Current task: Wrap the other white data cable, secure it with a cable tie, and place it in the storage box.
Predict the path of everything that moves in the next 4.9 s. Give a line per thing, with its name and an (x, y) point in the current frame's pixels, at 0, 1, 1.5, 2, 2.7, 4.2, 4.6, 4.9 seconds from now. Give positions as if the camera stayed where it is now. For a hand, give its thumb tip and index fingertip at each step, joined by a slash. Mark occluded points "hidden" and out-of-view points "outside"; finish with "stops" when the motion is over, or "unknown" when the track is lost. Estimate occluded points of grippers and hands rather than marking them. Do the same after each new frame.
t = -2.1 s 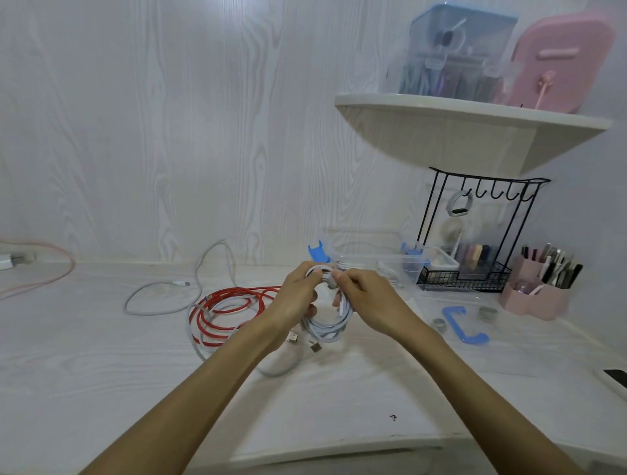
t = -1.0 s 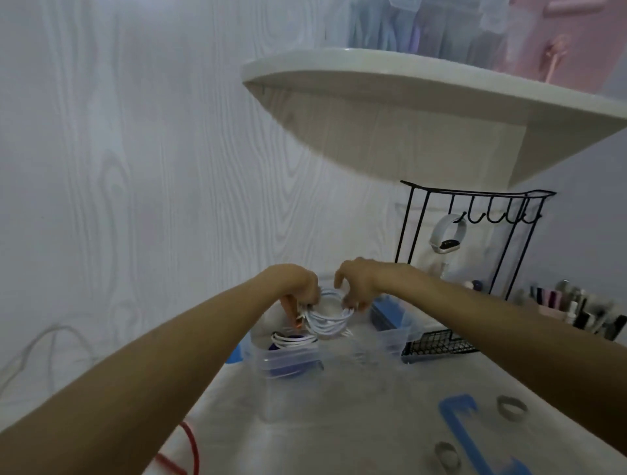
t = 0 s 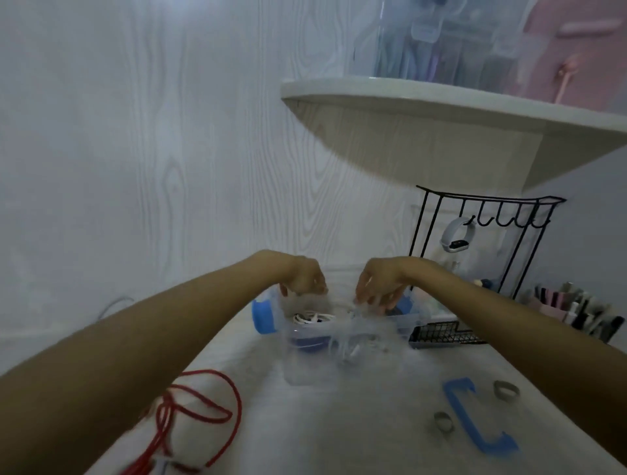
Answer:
white data cable: (162, 460) (132, 461) outside outside (135, 419) (130, 364) (61, 340) (55, 356)
red data cable: (186, 421) outside outside outside stops
left hand: (325, 290)/(322, 287) outside outside/(75, 469) (8, 457)/(42, 443) (47, 408)/(57, 407) (45, 241)/(108, 228) outside outside
right hand: (352, 302)/(361, 298) outside/(177, 458) (213, 429)/(211, 408) (255, 389)/(247, 396) (119, 414)/(140, 386) (105, 256)/(87, 286) (17, 359)/outside (1, 370)/outside

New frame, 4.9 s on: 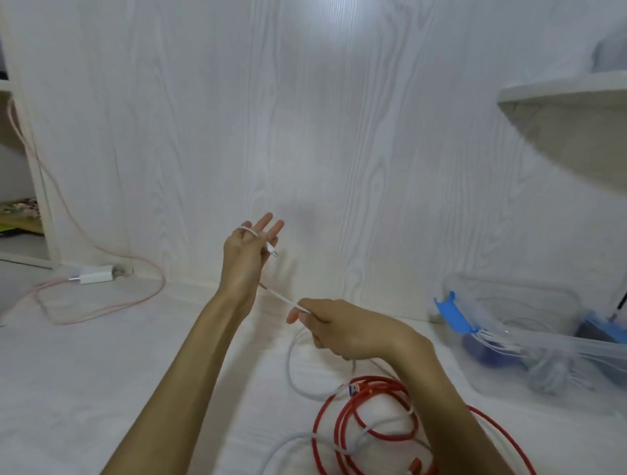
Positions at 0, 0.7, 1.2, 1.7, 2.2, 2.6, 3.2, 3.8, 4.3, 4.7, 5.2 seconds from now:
white data cable: (294, 309) (357, 284) (390, 276) (291, 273) (311, 303) (347, 313) (286, 225) (277, 253) (307, 302) (306, 273) (213, 166)
red data cable: (392, 429) (392, 429) (392, 429) (392, 429) (392, 429) (392, 429) (392, 429) (392, 429) (392, 429) (392, 429) (440, 426)
left hand: (267, 236)/(255, 213) (343, 286)/(375, 293) (395, 256)/(441, 273) (265, 201)/(289, 188) (328, 278)/(338, 289) (369, 300)/(388, 343) (282, 187)/(301, 163) (279, 223)/(297, 212) (311, 285)/(324, 296) (327, 269)/(309, 302) (236, 142)/(245, 184)
right hand: (298, 305)/(284, 317) (394, 259)/(384, 270) (420, 204)/(424, 255) (306, 298)/(284, 291) (326, 294)/(311, 312) (378, 287)/(375, 272) (293, 281)/(279, 285) (292, 311)/(277, 312) (312, 331)/(302, 337) (358, 293)/(362, 292) (364, 203)/(374, 239)

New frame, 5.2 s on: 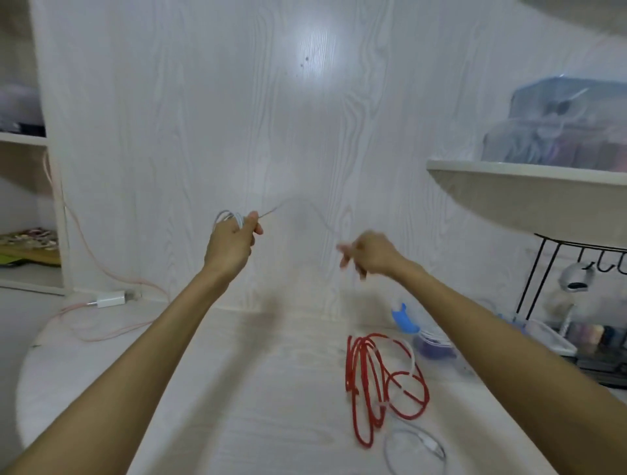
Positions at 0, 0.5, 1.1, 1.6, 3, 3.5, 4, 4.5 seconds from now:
white data cable: (235, 221) (279, 266) (326, 311) (326, 264) (329, 291) (269, 256) (295, 314) (338, 281)
red data cable: (382, 382) (356, 370) stops
left hand: (253, 208)/(259, 234) (298, 261)/(292, 283) (334, 274)/(339, 325) (323, 228)/(325, 235) (338, 267)/(346, 276) (258, 231)/(264, 232) (318, 299)/(315, 316) (346, 254)/(346, 269)
right hand: (336, 243)/(343, 267) (390, 276)/(389, 255) (353, 256)/(368, 293) (340, 254)/(330, 285) (350, 251)/(341, 286) (289, 310)/(277, 317) (336, 304)/(337, 314) (350, 267)/(355, 281)

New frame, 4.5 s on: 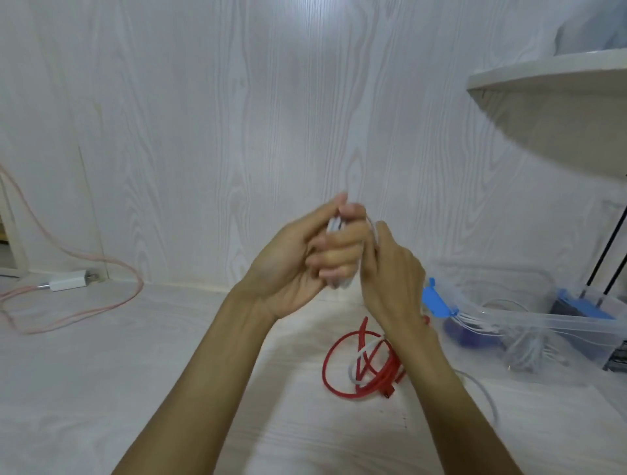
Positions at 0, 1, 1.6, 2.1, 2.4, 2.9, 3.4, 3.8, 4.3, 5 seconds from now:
white data cable: (343, 247) (301, 269) (306, 239) (257, 232) (278, 264) (269, 244) (292, 242) (291, 239) (301, 263) (296, 230)
red data cable: (367, 364) (386, 345) (325, 344) (310, 378) (326, 380) (364, 352) (336, 340) (379, 317) (368, 403) (368, 403)
left hand: (353, 200)/(354, 222) (337, 263)/(328, 295) (298, 195)/(295, 209) (255, 198)/(269, 191) (308, 256)/(320, 272) (287, 219)/(288, 234) (314, 226)/(315, 248) (313, 230)/(314, 250) (329, 247)/(312, 270) (300, 191)/(331, 210)
right hand: (361, 225)/(368, 247) (344, 281)/(345, 276) (306, 275)/(311, 289) (274, 307)/(264, 323) (318, 303)/(301, 309) (340, 307)/(350, 290) (316, 258)/(315, 268) (381, 200)/(373, 212) (345, 258)/(345, 287) (297, 274)/(294, 299)

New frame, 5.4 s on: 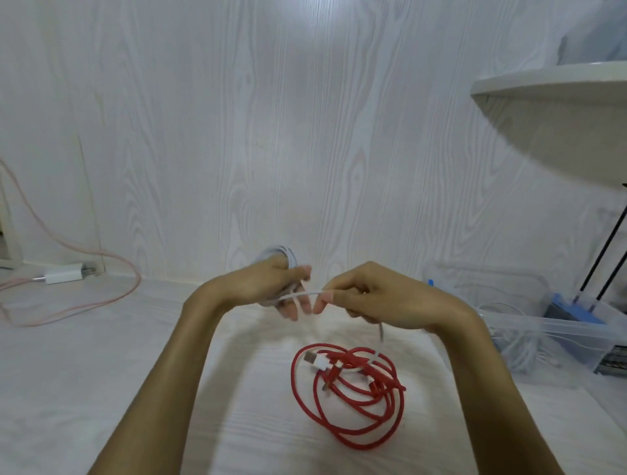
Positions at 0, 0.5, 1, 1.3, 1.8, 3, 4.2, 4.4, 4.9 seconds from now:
white data cable: (278, 274) (326, 290) (271, 216) (263, 224) (305, 238) (354, 270) (330, 268) (331, 292) (389, 372)
left hand: (312, 265)/(310, 301) (357, 272)/(333, 297) (268, 172)/(269, 194) (266, 180)/(290, 209) (319, 202)/(328, 270) (311, 256)/(355, 273) (310, 224)/(324, 256) (333, 243)/(319, 277) (404, 309)/(382, 349)
right hand: (319, 290)/(309, 310) (379, 250)/(400, 286) (295, 283)/(281, 253) (279, 267)/(282, 265) (317, 258)/(318, 263) (387, 236)/(369, 267) (361, 236)/(372, 219) (339, 304)/(334, 256) (383, 383)/(400, 359)

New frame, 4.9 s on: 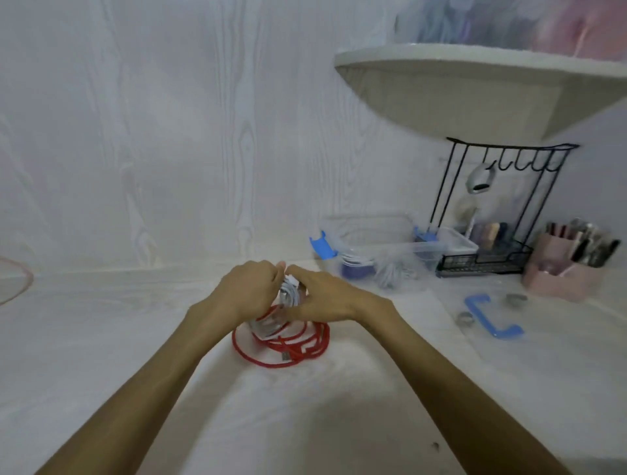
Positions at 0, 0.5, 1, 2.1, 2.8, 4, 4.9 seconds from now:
white data cable: (277, 304) (382, 300) (421, 298) (391, 290) (364, 293) (219, 240) (221, 216)
gray cable tie: (515, 301) (515, 301) (515, 301) (484, 271) (468, 287) (230, 250) (249, 222)
left hand: (285, 254)/(270, 287) (409, 252)/(380, 293) (431, 258)/(428, 282) (406, 256)/(403, 283) (380, 259)/(375, 285) (228, 233)/(216, 254) (240, 208)/(234, 233)
right hand: (272, 312)/(286, 292) (386, 282)/(392, 273) (413, 273)/(425, 274) (474, 287)/(486, 293) (451, 298)/(453, 299) (227, 247)/(225, 254) (240, 209)/(241, 223)

